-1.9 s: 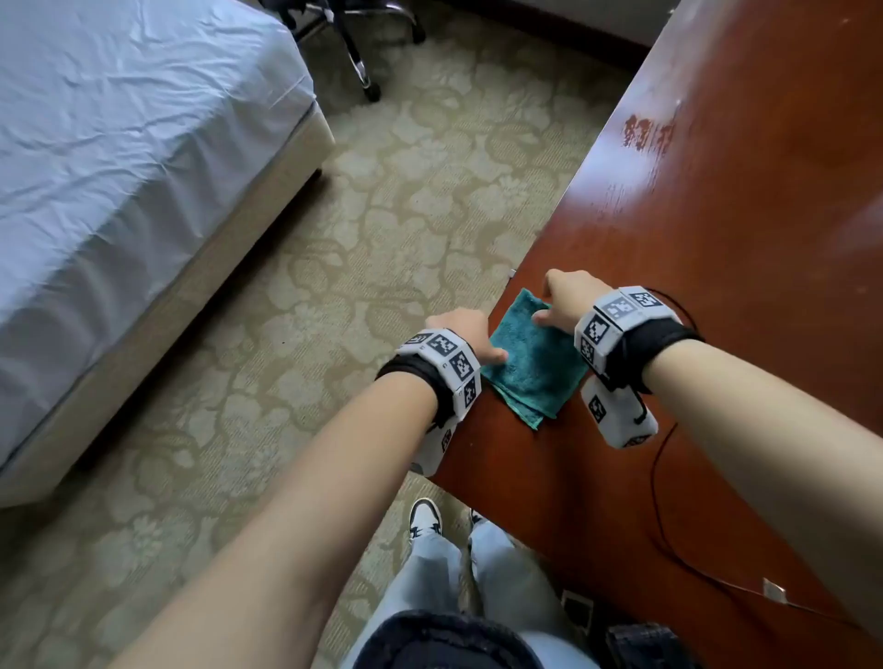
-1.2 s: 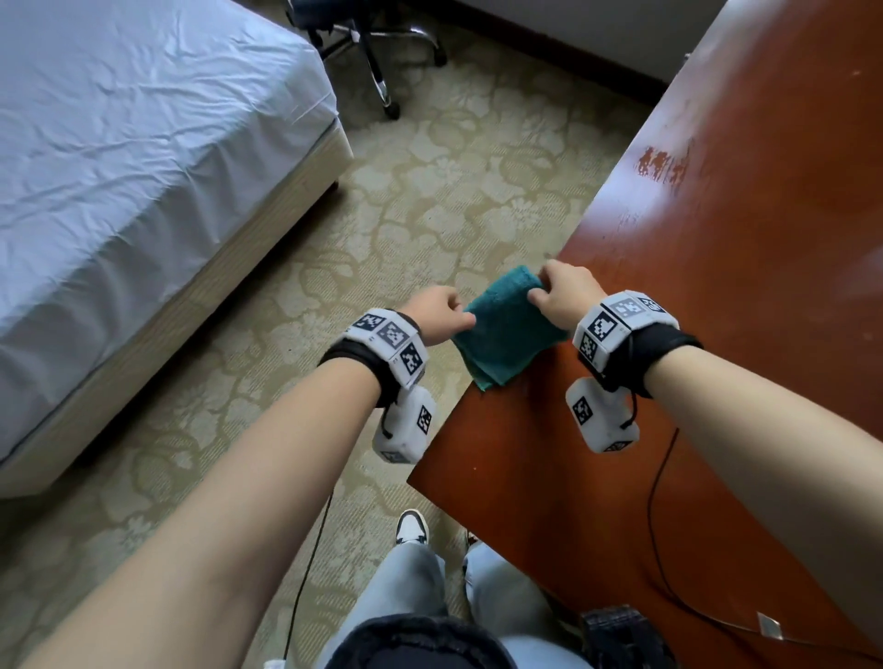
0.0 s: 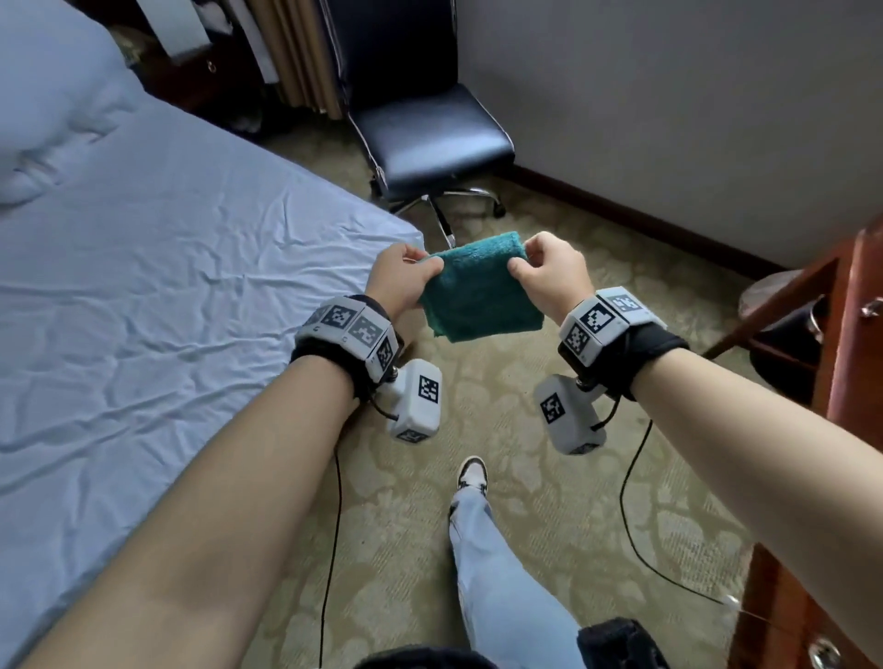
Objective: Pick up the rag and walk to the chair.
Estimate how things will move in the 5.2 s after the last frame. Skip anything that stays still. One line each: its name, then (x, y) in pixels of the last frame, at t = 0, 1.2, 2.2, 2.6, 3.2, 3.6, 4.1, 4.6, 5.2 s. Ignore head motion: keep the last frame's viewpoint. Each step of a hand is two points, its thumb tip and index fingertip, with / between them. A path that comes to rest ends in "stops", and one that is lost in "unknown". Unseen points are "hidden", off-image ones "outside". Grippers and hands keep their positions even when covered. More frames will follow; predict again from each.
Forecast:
teal rag: (480, 288) (458, 30) outside (399, 46) (367, 96) (361, 109) (377, 105) (389, 102) (402, 109)
black leather swivel chair: (428, 135) (428, 135) (428, 135) (428, 135) (428, 135) (428, 135) (428, 135) (430, 120) (432, 116)
left hand: (439, 258)/(429, 259) (436, 22)/(431, 18) outside (387, 41)/(385, 38) (355, 86)/(352, 86) (351, 105)/(349, 102) (339, 60)/(316, 55) (350, 49)/(322, 40) (353, 56)/(325, 49)
right hand: (513, 255)/(519, 256) (475, 10)/(479, 13) outside (413, 36)/(415, 35) (380, 81)/(382, 81) (372, 95)/(375, 94) (385, 93)/(383, 90) (396, 90)/(396, 87) (410, 97)/(412, 97)

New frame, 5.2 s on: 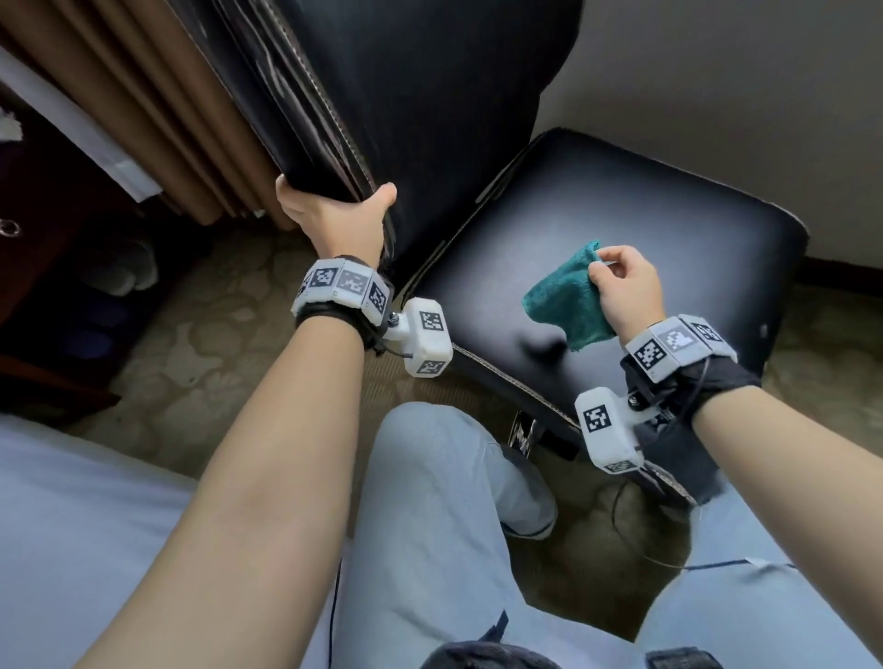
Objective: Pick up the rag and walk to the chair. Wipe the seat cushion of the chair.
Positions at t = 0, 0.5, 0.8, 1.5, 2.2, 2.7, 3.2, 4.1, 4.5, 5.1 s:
teal rag: (568, 297) (605, 288) (610, 286) (590, 296) (577, 303) (585, 304) (617, 329) (746, 382) (804, 386) (802, 401)
black leather swivel chair: (607, 262) (600, 227) (597, 230) (597, 230) (597, 230) (597, 230) (597, 230) (580, 254) (592, 245) (595, 245)
left hand: (391, 187)/(291, 184) (395, 138)/(302, 136) (404, 160)/(309, 177) (580, 274)/(595, 274) (548, 289)/(536, 248) (558, 288)/(545, 286) (579, 316)/(579, 315) (560, 351)/(499, 343) (635, 345)/(591, 352) (668, 344)/(670, 354)
right hand: (594, 265)/(589, 256) (641, 248)/(640, 240) (635, 247)/(637, 231) (606, 294)/(598, 278) (612, 285)/(629, 264) (604, 314)/(614, 305) (634, 318)/(633, 308) (768, 373)/(785, 372) (828, 386)/(847, 390) (821, 395)/(831, 398)

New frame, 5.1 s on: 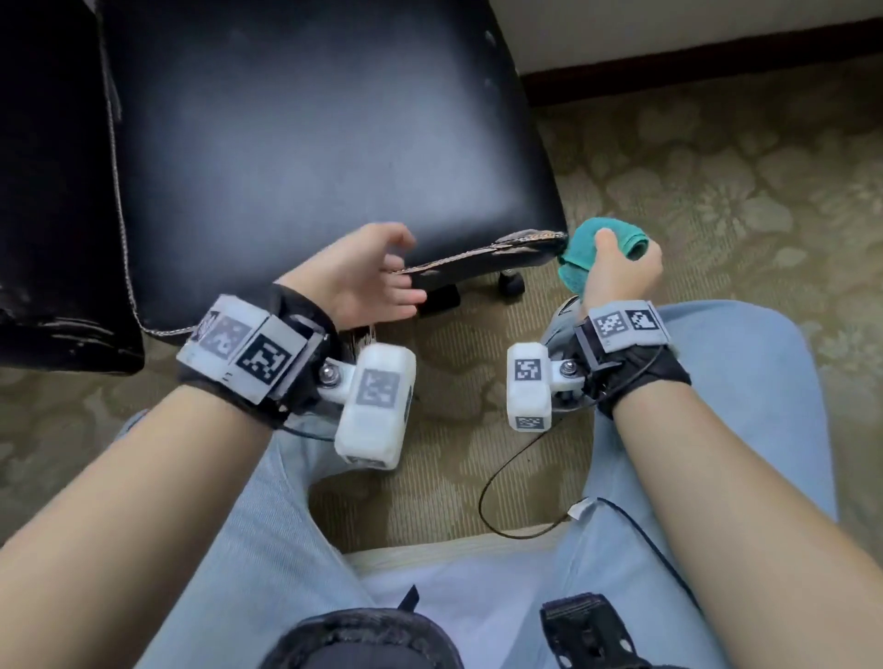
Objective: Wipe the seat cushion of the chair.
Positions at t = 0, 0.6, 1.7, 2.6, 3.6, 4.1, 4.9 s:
teal rag: (596, 248) (554, 241) (539, 239) (533, 240) (484, 248) (547, 253) (513, 245)
left hand: (415, 246)/(424, 257) (440, 243)/(442, 196) (455, 253)/(443, 200) (437, 261)/(441, 195) (416, 248)/(439, 196) (407, 244)/(433, 195) (371, 249)/(392, 209)
right hand: (609, 235)/(623, 233) (533, 237)/(544, 230) (533, 234)/(567, 221) (528, 240)/(568, 214) (456, 278)/(471, 250) (547, 259)/(577, 231) (501, 256)/(540, 215)

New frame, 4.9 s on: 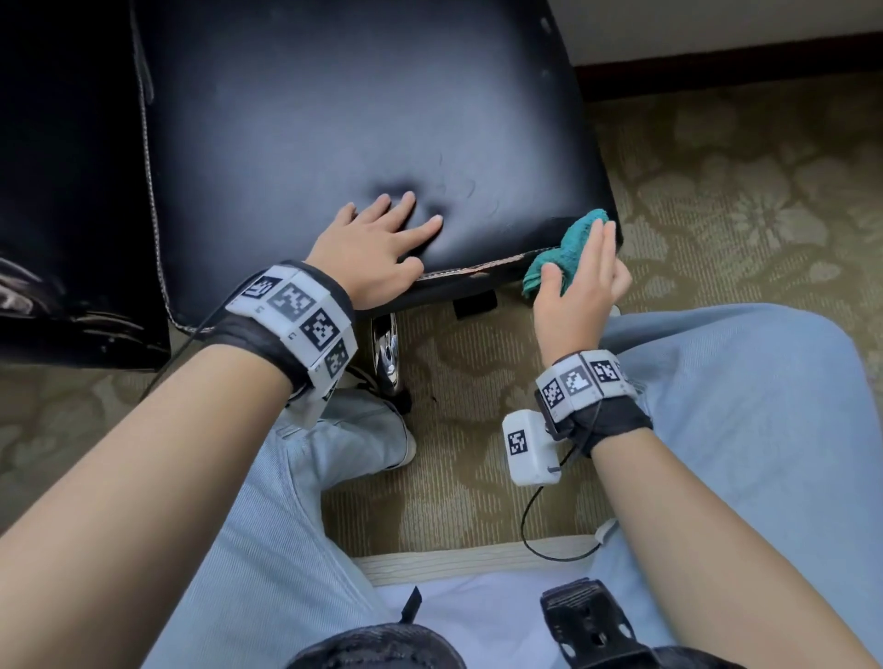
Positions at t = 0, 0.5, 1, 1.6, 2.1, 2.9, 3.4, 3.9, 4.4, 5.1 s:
teal rag: (564, 252) (530, 233) (501, 242) (491, 245) (532, 232) (539, 241) (439, 276) (486, 265) (416, 292) (431, 281)
black leather swivel chair: (359, 131) (358, 111) (358, 105) (355, 114) (362, 115) (354, 119) (350, 113) (358, 131) (358, 136) (343, 147)
left hand: (416, 250)/(439, 208) (442, 222)/(460, 176) (405, 221)/(421, 186) (409, 231)/(420, 187) (407, 226)/(420, 187) (375, 237)/(371, 200) (345, 248)/(354, 203) (344, 253)/(355, 204) (349, 252)/(357, 207) (312, 307)/(277, 246)
right hand: (552, 264)/(595, 222) (535, 257)/(545, 210) (512, 289)/(505, 229) (483, 282)/(495, 234) (534, 230)/(560, 192) (551, 251)/(557, 209) (442, 302)/(439, 263) (493, 274)/(496, 235) (394, 304)/(423, 267) (426, 299)/(433, 266)

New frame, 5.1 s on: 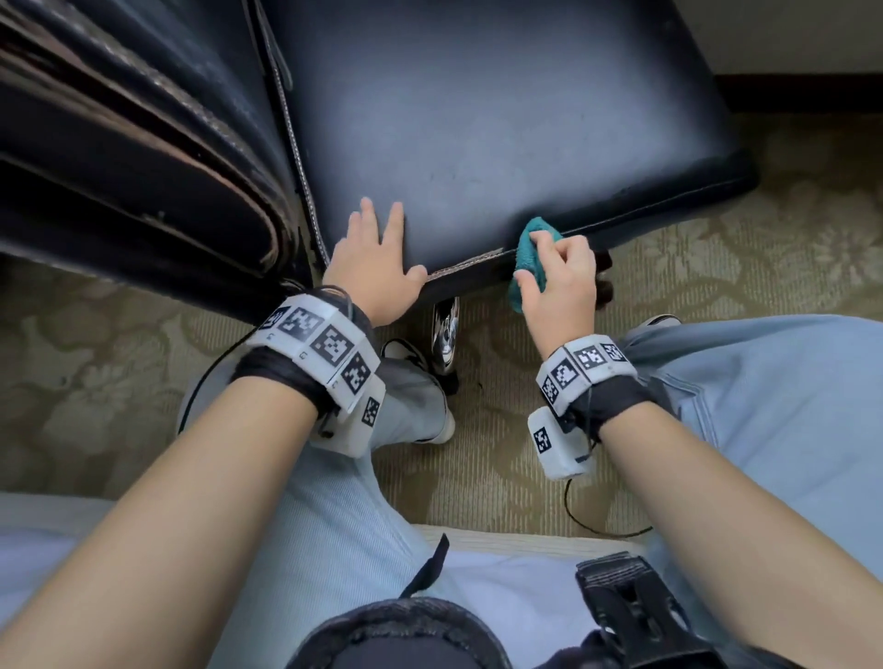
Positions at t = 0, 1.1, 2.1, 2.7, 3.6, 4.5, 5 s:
teal rag: (531, 257) (465, 278) (486, 288) (433, 285) (376, 286) (260, 239) (258, 225)
black leather swivel chair: (490, 110) (473, 126) (480, 107) (480, 107) (482, 85) (432, 93) (439, 107)
left hand: (418, 264)/(393, 202) (388, 273)/(396, 215) (374, 280)/(394, 216) (435, 236)/(433, 248) (347, 264)/(354, 267) (228, 243)/(229, 224) (248, 214)/(229, 219)
right hand: (523, 273)/(535, 242) (456, 293)/(465, 263) (505, 302)/(485, 272) (441, 284)/(453, 254) (457, 276)/(450, 208) (368, 204)/(361, 147) (359, 210)/(357, 159)

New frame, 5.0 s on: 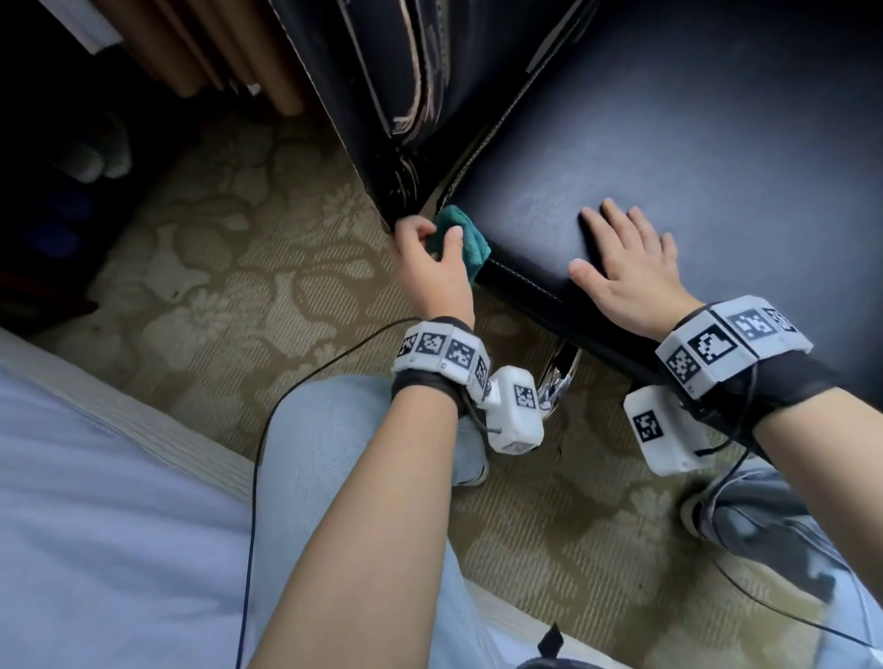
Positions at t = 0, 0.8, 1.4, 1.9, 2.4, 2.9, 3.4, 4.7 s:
teal rag: (462, 241) (462, 246) (477, 245) (443, 198) (436, 200) (454, 187) (460, 180) (479, 167)
left hand: (458, 229)/(437, 227) (484, 258)/(460, 225) (490, 259)/(462, 223) (445, 200)/(422, 181) (459, 168)/(450, 165) (468, 201)/(459, 166) (472, 186)/(451, 162) (489, 169)/(463, 145)
right hand: (571, 261)/(584, 207) (575, 264)/(575, 213) (573, 264)/(571, 212) (579, 260)/(571, 209) (569, 252)/(571, 209) (627, 183)/(615, 168) (642, 144)/(642, 104) (651, 142)/(643, 107)

